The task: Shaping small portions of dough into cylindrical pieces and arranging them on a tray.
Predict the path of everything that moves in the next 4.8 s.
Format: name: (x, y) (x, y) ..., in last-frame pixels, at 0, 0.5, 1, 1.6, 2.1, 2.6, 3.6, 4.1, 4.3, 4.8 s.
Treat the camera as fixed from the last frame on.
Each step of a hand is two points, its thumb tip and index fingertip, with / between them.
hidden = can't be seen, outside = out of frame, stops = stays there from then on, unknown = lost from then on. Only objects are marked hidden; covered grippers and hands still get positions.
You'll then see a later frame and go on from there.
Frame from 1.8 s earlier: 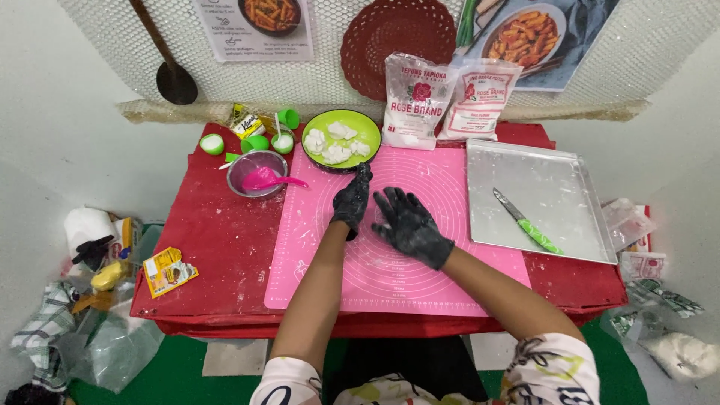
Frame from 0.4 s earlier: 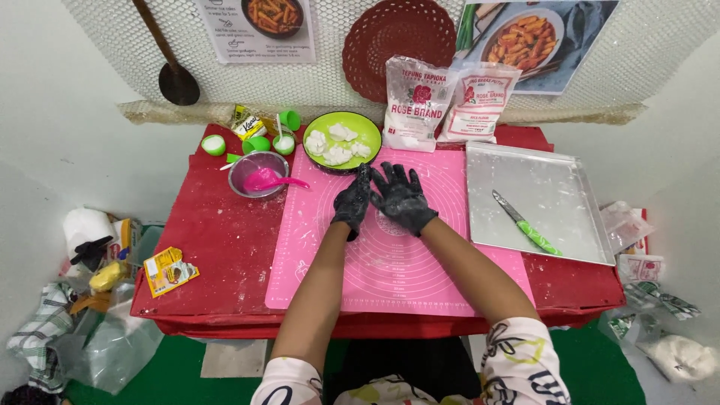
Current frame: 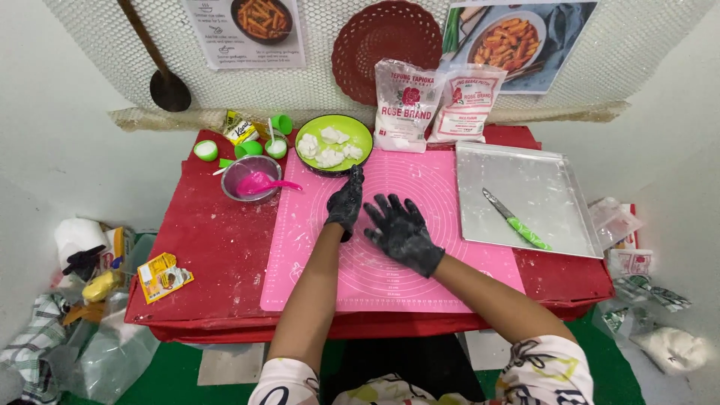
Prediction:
left hand: (357, 191)/(355, 179) (357, 182)/(356, 168) (362, 186)/(356, 179) (361, 185)/(359, 176) (365, 182)/(364, 167) (364, 180)/(360, 174) (353, 171)/(366, 165) (357, 177)/(369, 171) (357, 174)/(369, 171) (351, 177)/(363, 164)
right hand: (369, 234)/(366, 205) (373, 251)/(367, 222) (362, 194)/(362, 173) (372, 216)/(366, 191) (389, 244)/(374, 223) (369, 191)/(365, 172) (426, 233)/(407, 222) (512, 224)/(522, 211) (512, 221)/(522, 208) (503, 209)/(512, 206)

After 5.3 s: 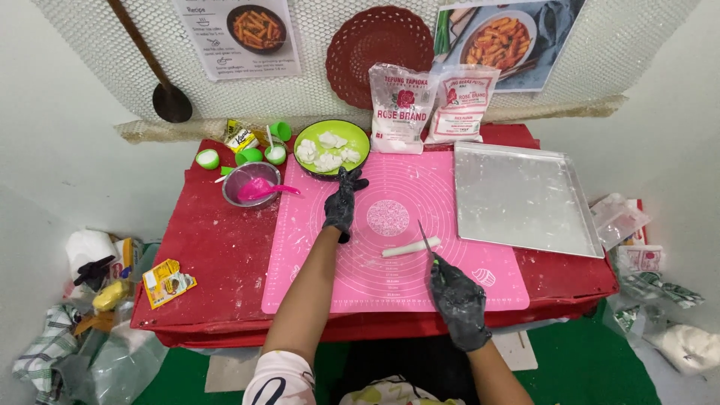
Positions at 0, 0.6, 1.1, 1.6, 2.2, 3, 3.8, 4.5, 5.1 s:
knife with green handle: (432, 254) (432, 256) (432, 259) (431, 256) (440, 252) (436, 254) (496, 216) stops
long white dough roll: (407, 249) (407, 249) (407, 249) (414, 245) (408, 232) (340, 204) hidden hidden (319, 216)
left hand: (342, 166)/(362, 172) (341, 166)/(362, 171) (395, 205)/(384, 191) (425, 261)/(417, 242) (418, 241)/(413, 230) (346, 187)/(337, 199) (367, 185)/(363, 184) (371, 184)/(369, 185) (372, 183)/(370, 188)
right hand: (435, 270)/(438, 256) (436, 273)/(435, 256) (440, 273)/(434, 260) (430, 262)/(432, 256) (441, 260)/(446, 256) (440, 260)/(444, 257) (487, 211)/(492, 201) (415, 243)/(410, 234) (381, 208)/(376, 199)

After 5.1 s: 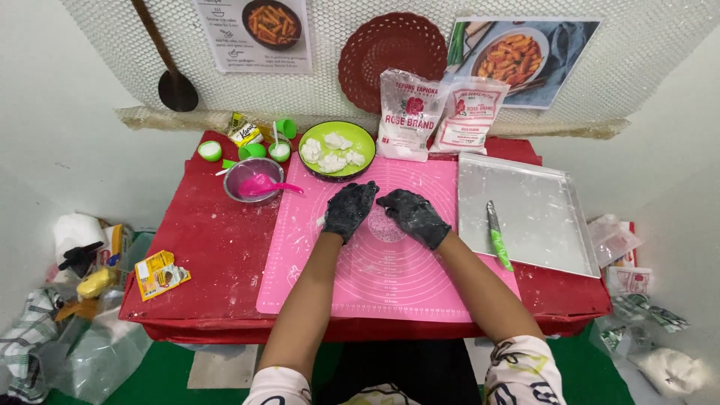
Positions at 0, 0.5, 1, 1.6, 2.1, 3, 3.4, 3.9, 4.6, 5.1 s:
left hand: (377, 188)/(373, 192) (378, 183)/(377, 198) (375, 182)/(379, 196) (372, 183)/(379, 197) (375, 182)/(380, 198) (375, 186)/(379, 198) (379, 196)/(379, 188) (395, 207)/(393, 191) (392, 191)/(400, 196) (349, 179)/(370, 171)
right hand: (384, 213)/(379, 204) (395, 214)/(376, 206) (398, 214)/(378, 207) (398, 214)/(379, 208) (401, 215)/(380, 207) (406, 214)/(384, 197) (409, 210)/(393, 177) (410, 211)/(398, 176) (409, 209)/(395, 186) (395, 204)/(390, 177)

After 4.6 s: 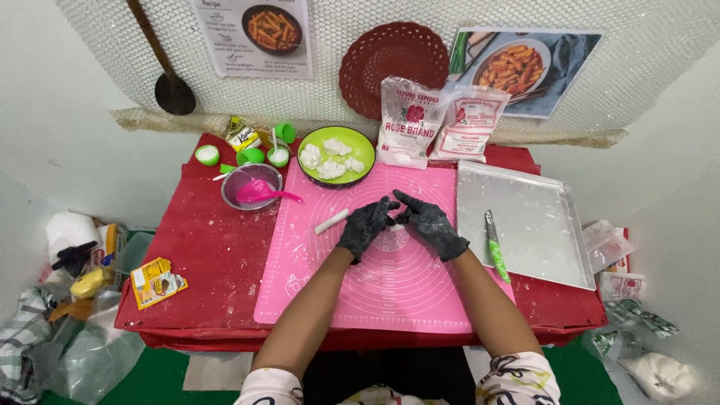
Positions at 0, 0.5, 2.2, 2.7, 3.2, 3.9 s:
small white dough piece: (396, 226) hidden (407, 251) hidden hidden hidden
left hand: (390, 202)/(397, 206) (347, 188)/(369, 180) (353, 203)/(378, 223) (349, 206)/(374, 220) (347, 203)/(380, 220) (344, 197)/(375, 215)
right hand: (406, 220)/(393, 196) (392, 215)/(388, 187) (417, 252)/(408, 227) (375, 217)/(378, 192) (371, 199)/(375, 178) (384, 268)/(385, 236)

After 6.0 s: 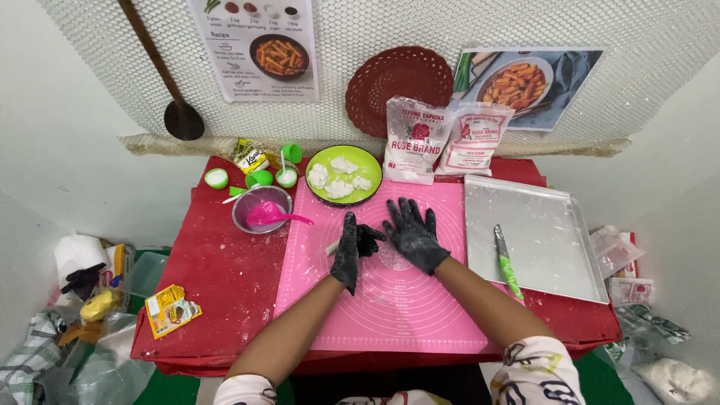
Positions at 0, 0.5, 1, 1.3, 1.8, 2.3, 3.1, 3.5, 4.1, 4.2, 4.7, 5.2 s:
left hand: (361, 224)/(381, 231) (355, 223)/(376, 229) (355, 219)/(382, 232) (356, 221)/(381, 228) (362, 219)/(382, 232) (365, 223)/(377, 232) (339, 218)/(360, 227) (346, 216)/(367, 227) (347, 216)/(345, 223) (345, 215)/(345, 226) (344, 211)/(360, 212) (341, 209)/(346, 221)
right hand: (384, 226)/(386, 203) (386, 224)/(386, 207) (394, 296)/(390, 263) (391, 281)/(390, 250) (386, 213)/(392, 188) (385, 212)/(396, 186) (378, 262)/(378, 227) (371, 215)/(376, 184) (374, 251)/(375, 218) (375, 267)/(375, 231) (375, 250)/(377, 219) (373, 204)/(384, 177)

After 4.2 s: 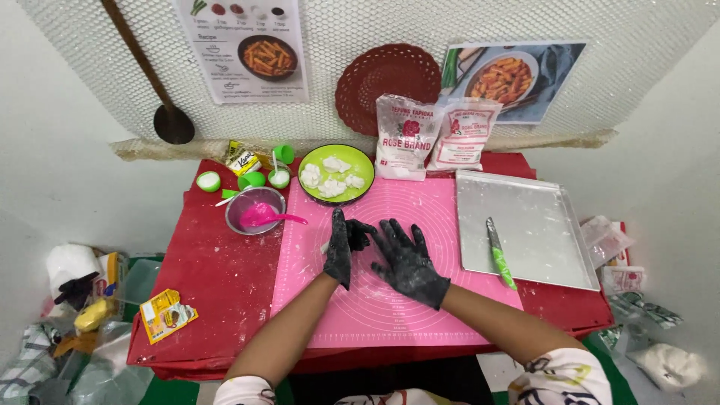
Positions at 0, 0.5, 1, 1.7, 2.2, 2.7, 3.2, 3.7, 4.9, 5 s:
left hand: (340, 216)/(340, 227) (339, 211)/(355, 212) (335, 210)/(342, 221) (342, 212)/(373, 213) (337, 212)/(364, 213) (346, 212)/(368, 216) (342, 210)/(367, 214) (359, 216)/(374, 222) (330, 214)/(357, 225) (332, 214)/(357, 223)
right hand: (372, 266)/(371, 231) (371, 249)/(373, 218) (368, 203)/(378, 176) (386, 287)/(384, 251) (370, 264)/(372, 227) (367, 219)/(374, 191) (380, 280)/(380, 242) (370, 250)/(370, 216) (369, 248)/(375, 212) (364, 232)/(372, 197)

